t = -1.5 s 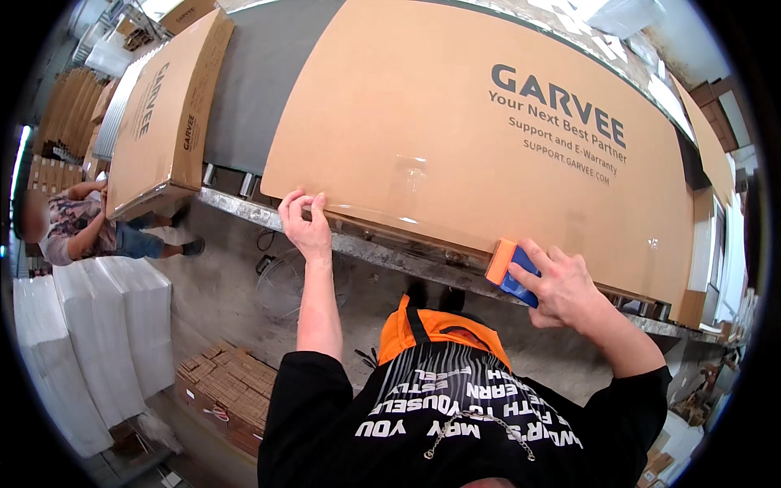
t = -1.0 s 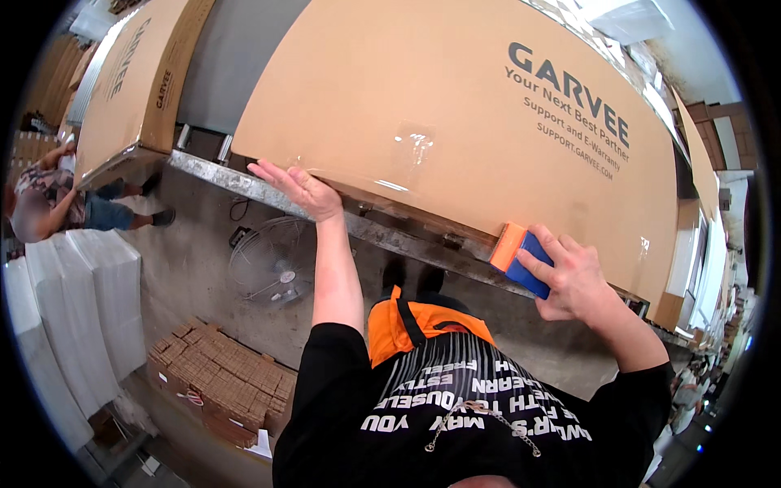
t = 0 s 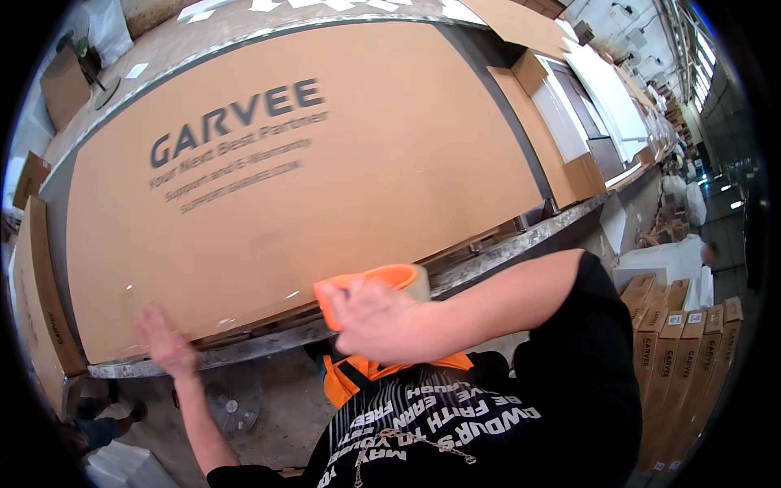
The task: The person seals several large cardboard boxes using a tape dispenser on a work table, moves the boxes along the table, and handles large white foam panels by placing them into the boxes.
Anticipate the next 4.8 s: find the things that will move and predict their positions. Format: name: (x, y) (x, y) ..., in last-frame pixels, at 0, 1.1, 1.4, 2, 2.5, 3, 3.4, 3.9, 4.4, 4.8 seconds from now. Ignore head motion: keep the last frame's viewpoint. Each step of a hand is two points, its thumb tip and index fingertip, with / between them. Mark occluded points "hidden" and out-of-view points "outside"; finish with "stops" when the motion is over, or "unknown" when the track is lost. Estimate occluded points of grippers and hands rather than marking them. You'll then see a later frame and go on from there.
large flat GARVEE cardboard box: (269, 171) (257, 181) (232, 181) (247, 143) (249, 145) (269, 178) (306, 320) (269, 359) (275, 306) (259, 294)
blue and orange tape dispenser: (372, 293) (532, 263) (498, 344) (250, 394) stops
left hand: (185, 329)/(160, 307) (319, 331)/(278, 282) (160, 354)/(110, 313) (239, 293)/(206, 268) (275, 263)/(265, 251) (222, 304)/(217, 291) (333, 425)/(294, 416) (353, 447)/(316, 442) (319, 429)/(292, 427) (325, 405)/(308, 389)
right hand: (378, 334)/(373, 319) (556, 275)/(551, 252) (521, 326)/(503, 292) (391, 83)/(394, 75) (389, 13)/(395, 3) (424, 45)/(432, 34) (490, 199)/(504, 181) (481, 333)/(496, 310) (437, 326)/(453, 297) (458, 318)/(436, 320)

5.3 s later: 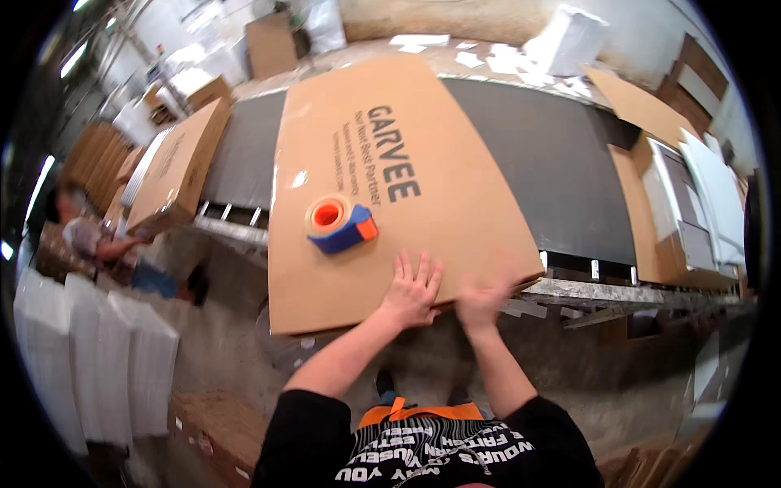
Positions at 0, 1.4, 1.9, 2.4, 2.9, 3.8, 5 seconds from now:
large flat GARVEE cardboard box: (378, 183) (354, 175) (358, 169) (357, 196) (328, 202) (347, 188) (347, 161)
blue and orange tape dispenser: (338, 224) (490, 194) (488, 337) (427, 359) (274, 276) (486, 344) (353, 275)
left hand: (435, 311)/(436, 265) (394, 288)/(395, 242) (389, 289)/(391, 246) (396, 299)/(399, 256) (285, 321)/(275, 285) (445, 309)/(432, 249) (417, 248)/(419, 249)
right hand: (464, 273)/(481, 248) (492, 185)/(489, 175) (475, 327)/(476, 317) (420, 372)/(427, 363) (278, 286)/(282, 270) (494, 351)/(499, 319) (356, 287)/(383, 269)

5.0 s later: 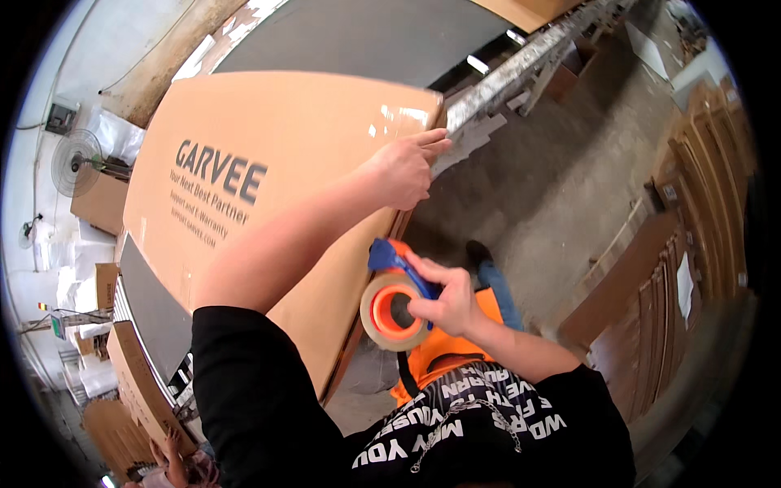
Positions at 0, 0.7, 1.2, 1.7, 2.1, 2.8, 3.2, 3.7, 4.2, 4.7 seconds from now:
large flat GARVEE cardboard box: (250, 201) (259, 267) (259, 261) (256, 256) (251, 260) (248, 250) (249, 247) (254, 228) (268, 237) (267, 253)
blue and orange tape dispenser: (398, 299) (320, 394) (377, 392) (327, 409) (355, 404) (478, 369) (539, 266) (424, 157) (492, 274) (498, 181)
left hand: (411, 195)/(411, 192) (360, 422)/(360, 405) (349, 422)/(360, 398) (346, 414)/(354, 397) (333, 415)/(345, 401) (350, 406)/(360, 383) (433, 203)/(431, 157) (483, 184)/(416, 126) (471, 182)/(428, 133) (502, 169)/(468, 139)
right hand: (413, 303)/(410, 254) (321, 423)/(319, 402) (395, 420)/(391, 391) (340, 432)/(332, 410) (371, 430)/(368, 403) (481, 395)/(481, 375) (564, 277)/(565, 249) (459, 119)/(426, 114) (525, 230)/(501, 238) (518, 150)/(484, 164)

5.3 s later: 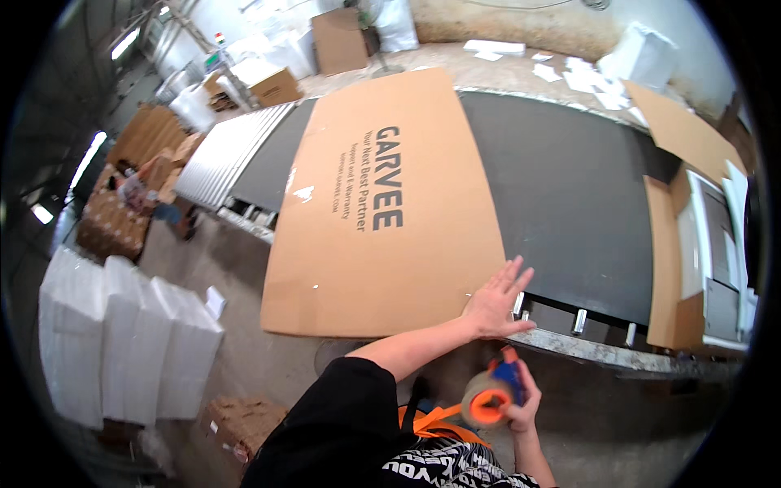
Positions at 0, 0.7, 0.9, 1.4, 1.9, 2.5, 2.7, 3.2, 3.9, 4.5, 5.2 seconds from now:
large flat GARVEE cardboard box: (378, 201) (379, 192) (392, 188) (384, 167) (384, 147) (373, 136) (376, 149) (376, 144) (371, 150) (386, 210) (392, 178)
blue and orange tape dispenser: (494, 390) (500, 273) (556, 183) (384, 183) (368, 142) stops
left hand: (530, 323)/(530, 266) (264, 306)/(279, 308) (351, 353)/(363, 347) (382, 277)/(383, 269) (270, 200)/(269, 203) (284, 262)/(279, 257) (361, 309)/(357, 284) (298, 159)/(291, 158) (298, 135)/(299, 146) (283, 244)/(294, 261) (355, 274)/(343, 235)
right hand: (504, 407)/(511, 366) (506, 305)/(526, 284) (574, 189)/(563, 178) (413, 188)/(405, 173) (507, 234)/(512, 226) (562, 138)/(563, 146) (514, 87)/(504, 89) (443, 178)/(456, 158) (436, 227)/(452, 205) (497, 302)/(525, 262) (453, 287)/(457, 268)

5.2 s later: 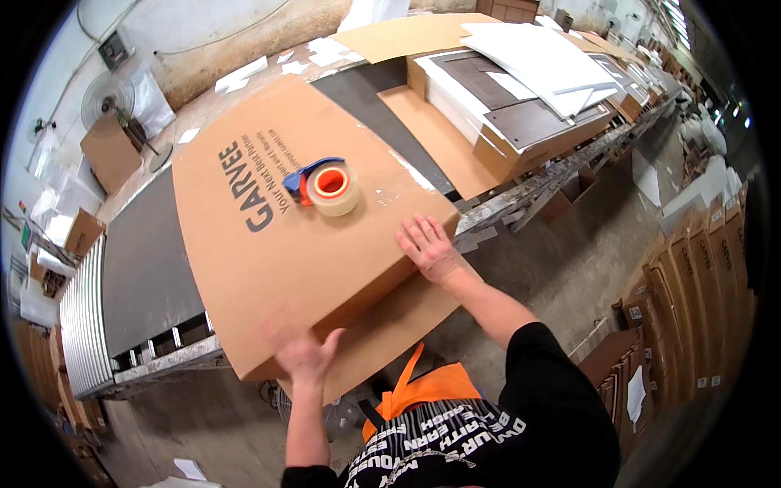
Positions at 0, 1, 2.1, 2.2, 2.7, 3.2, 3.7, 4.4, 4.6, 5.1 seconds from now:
large flat GARVEE cardboard box: (293, 213) (274, 202) (285, 221) (279, 225) (245, 253) (243, 250) (262, 230) (270, 213) (259, 238) (209, 283)
blue and orange tape dispenser: (325, 187) (309, 200) (440, 285) (435, 301) (266, 387) (282, 387) (456, 249) (348, 325) (315, 343) (206, 417)
left hand: (324, 322)/(290, 300) (385, 294)/(378, 243) (373, 285)/(366, 240) (373, 287)/(365, 244) (260, 375)/(233, 348) (254, 372)/(229, 346) (240, 381)/(216, 354) (415, 291)/(423, 281) (361, 295)/(361, 285) (232, 385)/(238, 379)
right hand: (410, 250)/(401, 235) (318, 198)/(311, 190) (420, 301)/(420, 287) (420, 319)/(422, 306) (269, 390)/(261, 367) (276, 395)/(279, 384) (473, 254)/(451, 230) (361, 328)/(360, 298) (326, 349)/(335, 318) (207, 422)/(220, 402)

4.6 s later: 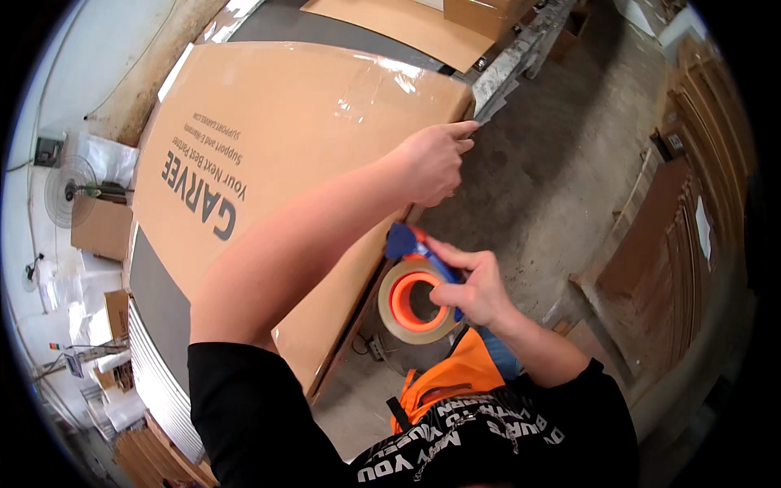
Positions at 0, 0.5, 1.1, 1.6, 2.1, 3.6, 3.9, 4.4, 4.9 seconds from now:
large flat GARVEE cardboard box: (269, 183) (235, 293) (243, 304) (247, 274) (258, 229) (300, 86) (283, 116) (265, 130) (126, 62)
blue and orange tape dispenser: (416, 289) (318, 424) (367, 383) (290, 384) (464, 335) (456, 148) (453, 248) (589, 148) (651, 67)
left hand: (444, 193)/(436, 179) (329, 379)/(332, 368) (313, 394)/(324, 374) (309, 386)/(322, 381) (343, 356)/(355, 321) (463, 140)/(431, 77) (450, 164)/(438, 170) (396, 122)/(391, 138) outside
right hand: (436, 290)/(426, 240) (321, 430)/(324, 400) (377, 394)/(374, 362) (290, 396)/(286, 372) (465, 344)/(464, 315) (463, 139)/(423, 138) (467, 265)/(448, 255) (591, 152)/(588, 136) (664, 73)/(660, 68)

